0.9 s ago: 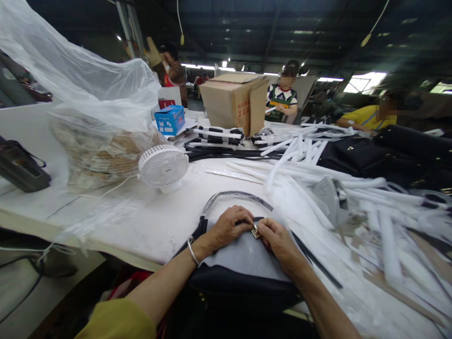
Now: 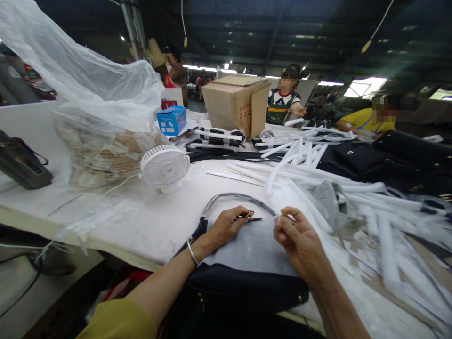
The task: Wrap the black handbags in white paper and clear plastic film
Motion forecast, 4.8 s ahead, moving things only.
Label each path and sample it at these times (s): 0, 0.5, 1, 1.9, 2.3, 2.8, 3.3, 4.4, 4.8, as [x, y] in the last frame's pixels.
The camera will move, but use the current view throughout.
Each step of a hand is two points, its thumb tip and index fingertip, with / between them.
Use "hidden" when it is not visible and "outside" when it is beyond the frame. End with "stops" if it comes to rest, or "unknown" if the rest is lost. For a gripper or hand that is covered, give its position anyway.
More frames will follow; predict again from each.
black handbag with gold clasp: [245, 266] [249, 266] [233, 256] [252, 263] [243, 267] [248, 265] [254, 265] [254, 264] [249, 264]
white wrapping paper sheet: [249, 249] [259, 247] [247, 239] [268, 246] [250, 242] [248, 242] [254, 246] [255, 248] [242, 244]
left hand: [251, 219]/[253, 220] [246, 218]/[250, 217] [249, 219]/[249, 215] [251, 223]/[254, 220] [247, 228]/[255, 219] [254, 315]/[251, 263] [252, 317]/[253, 263] [252, 314]/[254, 267] [257, 293]/[259, 274]

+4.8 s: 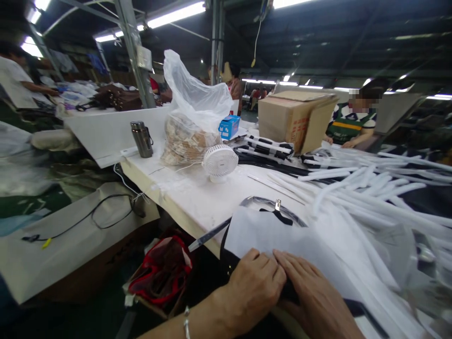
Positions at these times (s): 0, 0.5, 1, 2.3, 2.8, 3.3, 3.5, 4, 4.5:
black handbag with gold clasp: [275, 259] [275, 255] [278, 240] [264, 216] [271, 246] [272, 246] [273, 245] [274, 245] [272, 242]
white wrapping paper sheet: [272, 240] [275, 239] [278, 226] [262, 219] [252, 215] [252, 216] [265, 225] [272, 229] [261, 220]
left hand: [280, 282]/[284, 269] [275, 295]/[278, 266] [273, 257]/[280, 247] [262, 241]/[267, 232] [275, 264]/[277, 251] stops
right hand: [285, 291]/[274, 256] [289, 301]/[272, 251] [280, 260]/[277, 248] [276, 196]/[277, 199] [279, 236]/[276, 238] [279, 235]/[276, 236] [286, 224]/[284, 223] [275, 216]/[272, 215] [265, 225]/[264, 223]

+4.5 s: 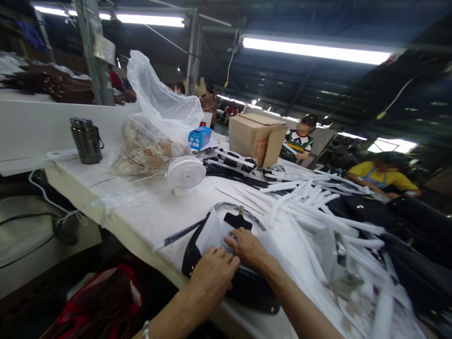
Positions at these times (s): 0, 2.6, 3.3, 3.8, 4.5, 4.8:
black handbag with gold clasp: [233, 259] [233, 262] [236, 265] [237, 264] [241, 267] [235, 256]
white wrapping paper sheet: [225, 236] [232, 249] [240, 255] [246, 248] [251, 257] [247, 251]
left hand: [233, 285]/[234, 269] [230, 225]/[224, 224] [238, 246]/[239, 242] [238, 247]/[238, 243] [244, 256]/[239, 246] [244, 257]/[239, 246]
right hand: [228, 242]/[227, 239] [244, 230]/[250, 239] [246, 225]/[251, 226] [238, 216]/[240, 213] [243, 219]/[244, 222] [238, 213]/[239, 215]

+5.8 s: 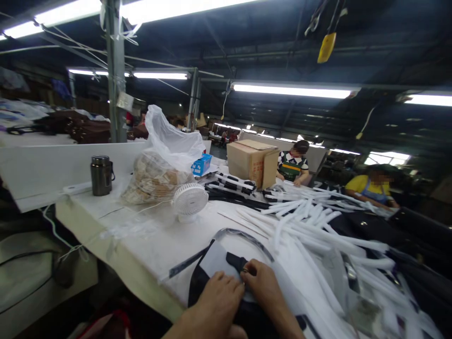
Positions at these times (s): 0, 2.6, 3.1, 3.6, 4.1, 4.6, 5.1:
black handbag with gold clasp: [237, 294] [230, 283] [239, 284] [237, 289] [246, 296] [249, 291] [247, 301]
white wrapping paper sheet: [222, 266] [220, 261] [221, 266] [221, 266] [246, 277] [249, 266] [251, 277]
left hand: [248, 319]/[245, 291] [229, 303]/[236, 292] unknown
right hand: [247, 274]/[245, 276] [241, 291]/[244, 281] [246, 304]/[252, 295] [249, 292]/[250, 295] [288, 325]/[275, 293] [269, 268]/[265, 261] [291, 278]/[289, 276]

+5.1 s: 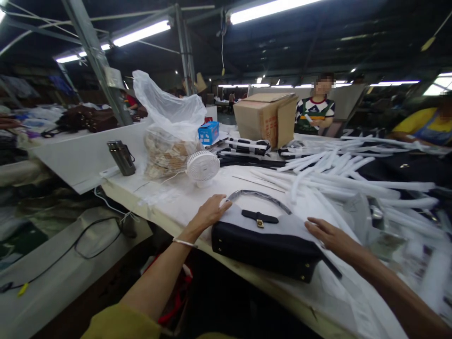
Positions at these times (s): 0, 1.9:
black handbag with gold clasp: [263, 239] [243, 222]
white wrapping paper sheet: [265, 222] [240, 228]
left hand: [231, 203]/[228, 198] [215, 203]/[215, 201]
right hand: [304, 221]/[303, 219] [287, 230]/[302, 209]

